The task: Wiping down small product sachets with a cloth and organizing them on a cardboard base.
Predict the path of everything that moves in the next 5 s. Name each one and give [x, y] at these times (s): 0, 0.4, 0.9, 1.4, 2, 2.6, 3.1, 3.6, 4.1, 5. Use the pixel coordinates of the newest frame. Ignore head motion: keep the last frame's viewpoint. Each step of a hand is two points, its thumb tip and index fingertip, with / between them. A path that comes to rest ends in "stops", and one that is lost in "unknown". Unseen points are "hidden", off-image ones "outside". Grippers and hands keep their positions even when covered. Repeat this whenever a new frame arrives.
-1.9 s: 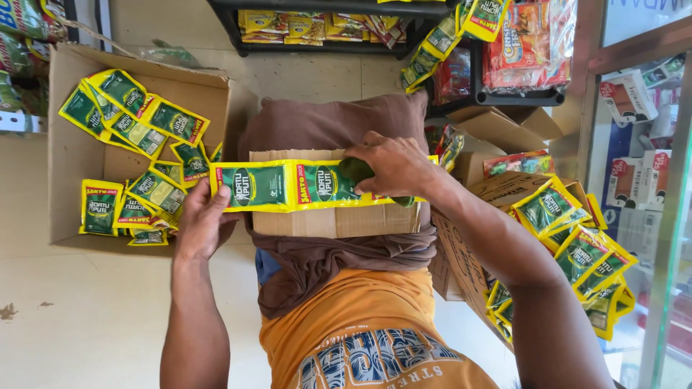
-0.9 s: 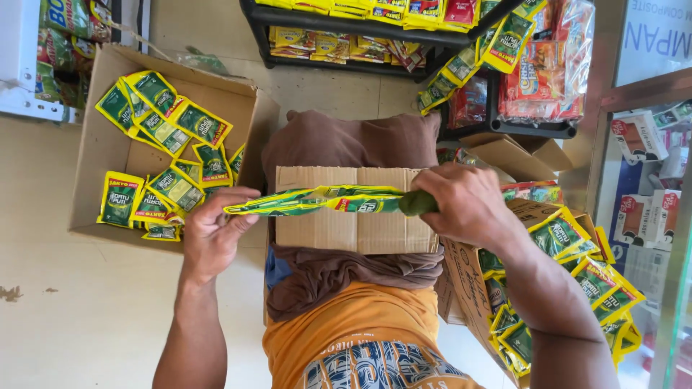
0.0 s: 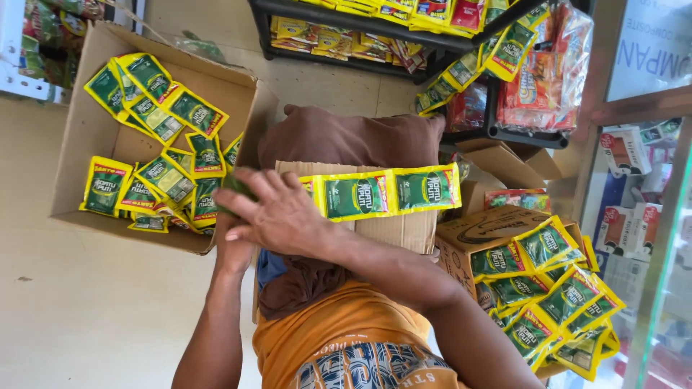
strip of yellow-green sachets: [356, 197] [368, 193] [354, 201] [351, 199] [335, 199] [336, 205] [353, 202] [357, 202] [344, 203] [343, 204]
dark green cloth: [235, 190] [303, 182] [415, 178] [285, 194] [303, 217] [380, 182] [382, 186] [381, 184] [464, 184] [448, 180]
left hand: [259, 199]/[266, 199] [257, 196]/[266, 202] [254, 201]/[262, 207] [230, 215]/[238, 221] [233, 212]/[240, 218] [251, 203]/[235, 187] [363, 216]/[364, 186] [365, 216]/[365, 186] [424, 207]/[428, 180] [428, 206]/[436, 182]
right hand: [229, 235]/[228, 187] [303, 207]/[298, 183] [404, 190]/[409, 177] [270, 215]/[275, 191] [296, 227]/[300, 220] [369, 189]/[374, 176] [379, 193]/[378, 188] [378, 187]/[379, 186] [453, 184]/[455, 167] [442, 177]/[440, 168]

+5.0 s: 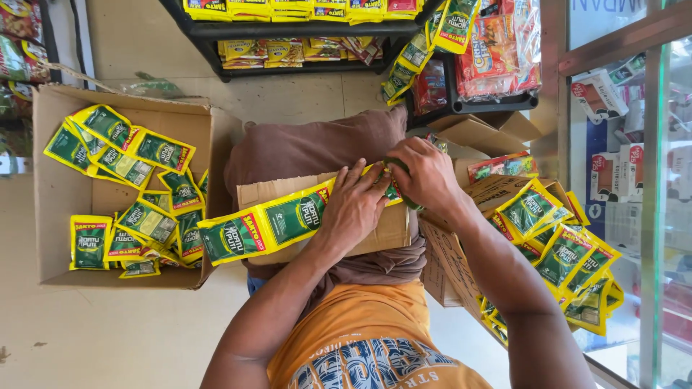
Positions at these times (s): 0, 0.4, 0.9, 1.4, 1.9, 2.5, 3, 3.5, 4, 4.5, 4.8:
strip of yellow-green sachets: [301, 214] [293, 216] [289, 213] [292, 216] [291, 217] [335, 206] [326, 205] [309, 210] [322, 209] [316, 211] [327, 209]
dark green cloth: [398, 170] [435, 199] [422, 198] [423, 196] [417, 197] [460, 193] [209, 218] [316, 196] [341, 186] [331, 184] [399, 171]
left hand: [385, 199]/[388, 174] [329, 201]/[331, 183] [174, 230]/[199, 233] [186, 238]/[192, 239] [179, 241]/[189, 247] [231, 215]/[237, 217] [227, 217]/[234, 218] [228, 216]/[238, 218] [223, 218]/[233, 221] stops
right hand: [391, 168]/[389, 159] [423, 195]/[415, 185] [383, 185]/[374, 158] [392, 179]/[396, 174] [389, 182]/[393, 176] [435, 178]/[436, 170] [201, 245]/[206, 224] [311, 208]/[315, 201] [329, 189]/[331, 181] [322, 192]/[326, 183] [385, 171]/[392, 164]

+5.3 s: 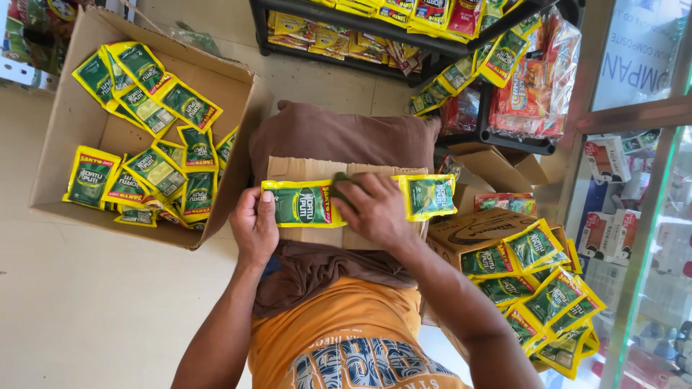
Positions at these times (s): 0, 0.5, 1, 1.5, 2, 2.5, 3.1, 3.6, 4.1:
strip of yellow-green sachets: [346, 201] [350, 200] [369, 199] [332, 202] [343, 199] [332, 198] [364, 194] [367, 199] [362, 199]
dark green cloth: [342, 186] [359, 188] [297, 189] [329, 188] [339, 198] [329, 199] [337, 219] hidden hidden
right hand: [334, 196]/[337, 184] [356, 193]/[359, 179] [291, 202]/[291, 189] [320, 194]/[322, 185] [328, 213]/[329, 203] [324, 204]/[324, 196] [331, 225]/[331, 218] [256, 230]/[250, 222] [263, 234]/[265, 235]

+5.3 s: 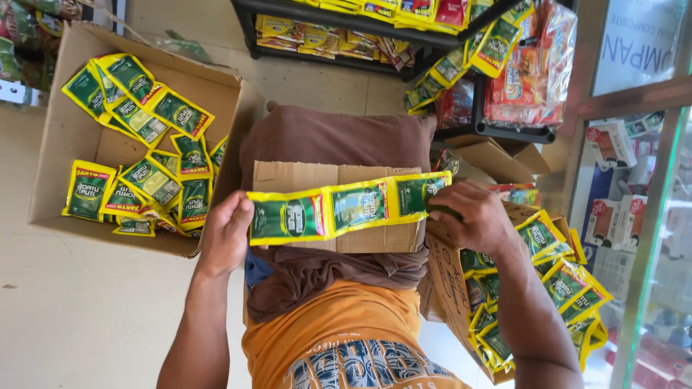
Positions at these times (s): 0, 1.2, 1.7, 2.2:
strip of yellow-green sachets: [357, 206] [374, 223] [322, 213] [322, 214]
dark green cloth: [436, 203] [472, 196] [471, 198] [425, 209]
left hand: [251, 201]/[264, 214] [285, 252]/[277, 225] [231, 217]/[223, 207] [229, 214]/[221, 200]
right hand: [434, 210]/[427, 204] [466, 182]/[474, 172] [460, 185]/[465, 175] [418, 217]/[420, 200]

